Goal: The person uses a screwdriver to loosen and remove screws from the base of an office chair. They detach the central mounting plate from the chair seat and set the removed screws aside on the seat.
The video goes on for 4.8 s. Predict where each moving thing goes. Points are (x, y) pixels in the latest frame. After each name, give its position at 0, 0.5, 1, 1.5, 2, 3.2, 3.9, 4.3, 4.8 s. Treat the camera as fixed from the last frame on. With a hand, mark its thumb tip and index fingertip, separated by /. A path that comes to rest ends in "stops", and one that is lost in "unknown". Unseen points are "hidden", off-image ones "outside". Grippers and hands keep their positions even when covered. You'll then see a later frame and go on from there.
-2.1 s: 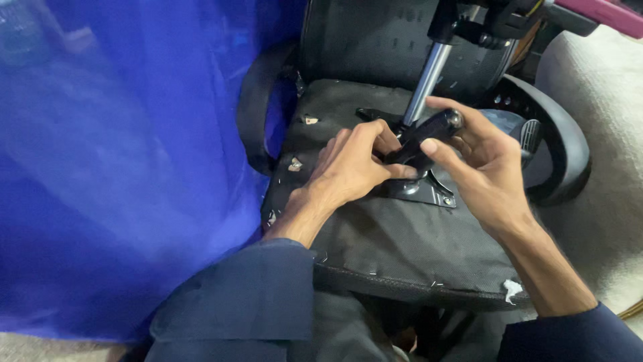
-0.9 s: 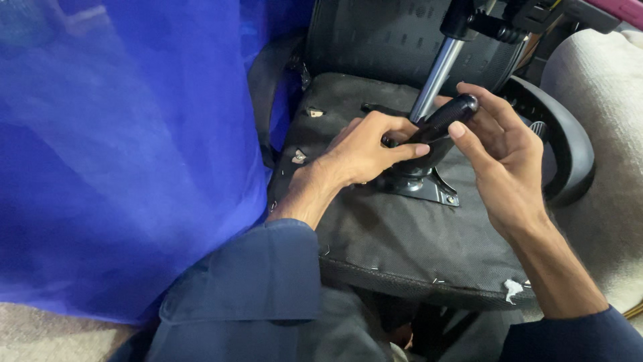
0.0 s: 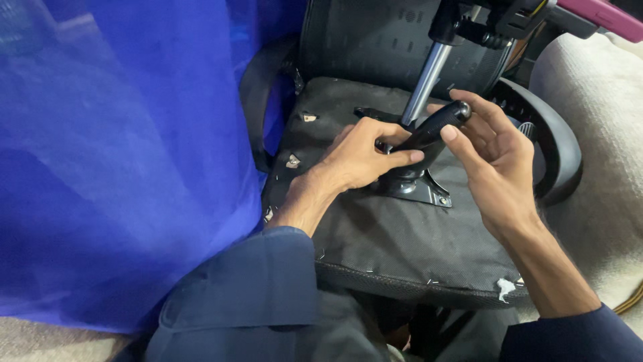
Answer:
left hand: (428, 157)/(417, 141) (423, 158)/(414, 139) (424, 159)/(417, 141) (425, 158)/(414, 142) (419, 157)/(406, 139) (411, 172)/(391, 149) (421, 153)/(415, 136) (428, 155)/(418, 140) (423, 156)/(414, 134)
right hand: (445, 133)/(453, 91) (446, 137)/(451, 97) (444, 139)/(448, 98) (444, 138)/(449, 97) (441, 139)/(452, 93) (431, 143)/(441, 92) (451, 133)/(450, 95) (443, 130)/(451, 85) (441, 135)/(446, 92)

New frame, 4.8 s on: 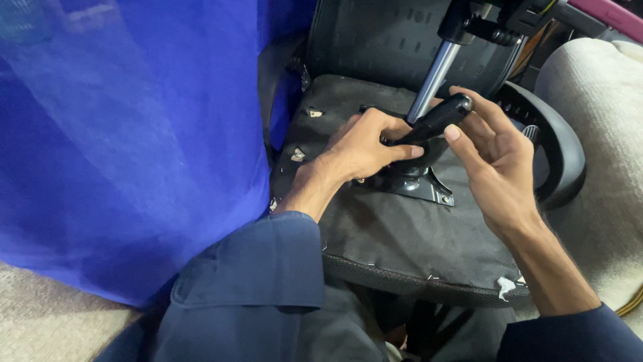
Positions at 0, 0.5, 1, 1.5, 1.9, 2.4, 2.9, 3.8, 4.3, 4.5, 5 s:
left hand: (430, 153)/(421, 131) (425, 155)/(415, 134) (417, 157)/(407, 134) (418, 165)/(405, 142) (424, 154)/(416, 134) (419, 160)/(407, 142) (418, 164)/(407, 142) (417, 159)/(407, 138) (421, 160)/(403, 142) (433, 154)/(419, 134) (436, 152)/(426, 134)
right hand: (449, 133)/(455, 90) (455, 131)/(460, 88) (452, 133)/(461, 88) (444, 139)/(450, 97) (456, 135)/(457, 95) (448, 136)/(453, 94) (443, 136)/(449, 93) (447, 138)/(455, 95) (437, 141)/(450, 89) (445, 133)/(463, 82) (445, 133)/(461, 86)

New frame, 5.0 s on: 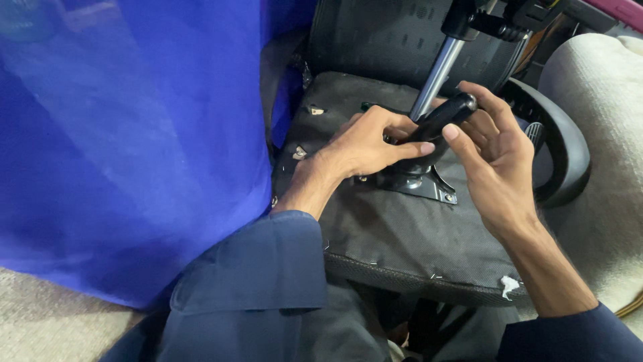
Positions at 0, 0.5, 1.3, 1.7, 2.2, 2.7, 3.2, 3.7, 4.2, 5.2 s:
left hand: (439, 151)/(428, 132) (437, 150)/(430, 135) (427, 162)/(411, 140) (425, 163)/(411, 139) (427, 165)/(408, 141) (423, 168)/(406, 144) (423, 163)/(409, 139) (432, 160)/(421, 139) (436, 155)/(426, 139) (440, 160)/(425, 135)
right hand: (449, 131)/(464, 84) (448, 130)/(458, 88) (447, 137)/(460, 90) (448, 135)/(459, 93) (443, 135)/(452, 96) (440, 142)/(445, 102) (449, 138)/(461, 96) (450, 133)/(464, 91) (450, 132)/(470, 86) (452, 127)/(462, 77)

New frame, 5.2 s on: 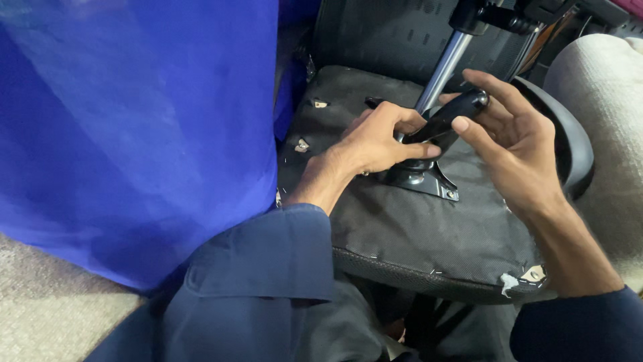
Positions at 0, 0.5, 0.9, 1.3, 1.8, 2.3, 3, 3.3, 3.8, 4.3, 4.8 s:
left hand: (444, 157)/(429, 131) (442, 144)/(432, 122) (436, 155)/(419, 131) (428, 161)/(411, 136) (424, 157)/(407, 134) (431, 159)/(415, 137) (435, 150)/(423, 134) (436, 153)/(413, 138) (447, 153)/(432, 131) (445, 151)/(434, 124) (445, 149)/(436, 123)

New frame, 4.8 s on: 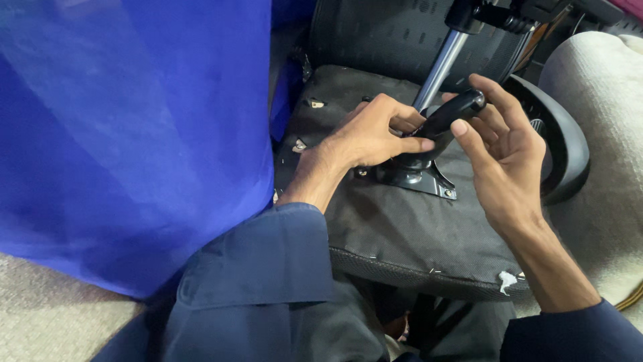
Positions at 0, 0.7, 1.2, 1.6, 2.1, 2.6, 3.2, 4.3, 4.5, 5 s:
left hand: (443, 150)/(435, 124) (427, 159)/(407, 131) (431, 158)/(411, 127) (425, 153)/(411, 127) (427, 159)/(407, 137) (425, 158)/(407, 135) (443, 150)/(433, 125) (426, 150)/(418, 127) (435, 151)/(416, 127) (440, 151)/(426, 126)
right hand: (455, 124)/(476, 73) (449, 130)/(465, 80) (451, 133)/(475, 77) (450, 128)/(466, 78) (446, 132)/(456, 93) (451, 129)/(463, 91) (455, 124)/(467, 79) (450, 131)/(465, 81) (449, 131)/(468, 84) (449, 125)/(473, 75)

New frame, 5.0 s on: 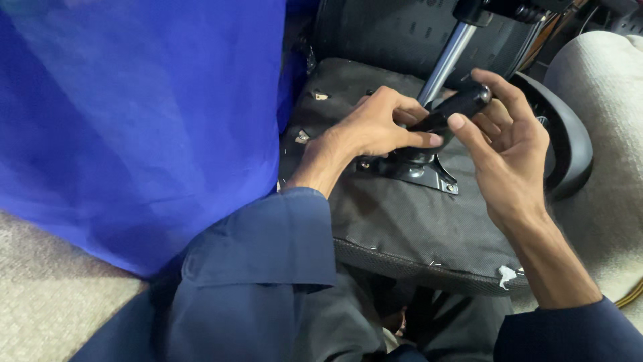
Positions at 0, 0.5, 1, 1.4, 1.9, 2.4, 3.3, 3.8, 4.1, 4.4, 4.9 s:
black-handled screwdriver: (447, 112) (445, 111) (446, 110) (445, 112) (442, 107) (444, 114) (442, 123) (469, 100) (457, 109) (445, 109) (436, 109)
left hand: (442, 146)/(429, 121) (443, 138)/(436, 113) (438, 141)/(440, 112) (432, 145)/(429, 112) (435, 138)/(418, 120) (442, 145)/(434, 118) (438, 153)/(424, 133) (433, 124)/(431, 98) (355, 154)/(354, 142) (356, 159)/(357, 159) (357, 159)/(360, 158)
right hand: (452, 119)/(477, 69) (457, 116)/(479, 75) (466, 110)/(489, 68) (461, 110)/(479, 66) (455, 109)/(471, 57) (458, 119)/(471, 78) (460, 130)/(473, 88) (498, 103)/(518, 64) (492, 98)/(507, 59) (473, 100)/(489, 62) (462, 104)/(475, 65)

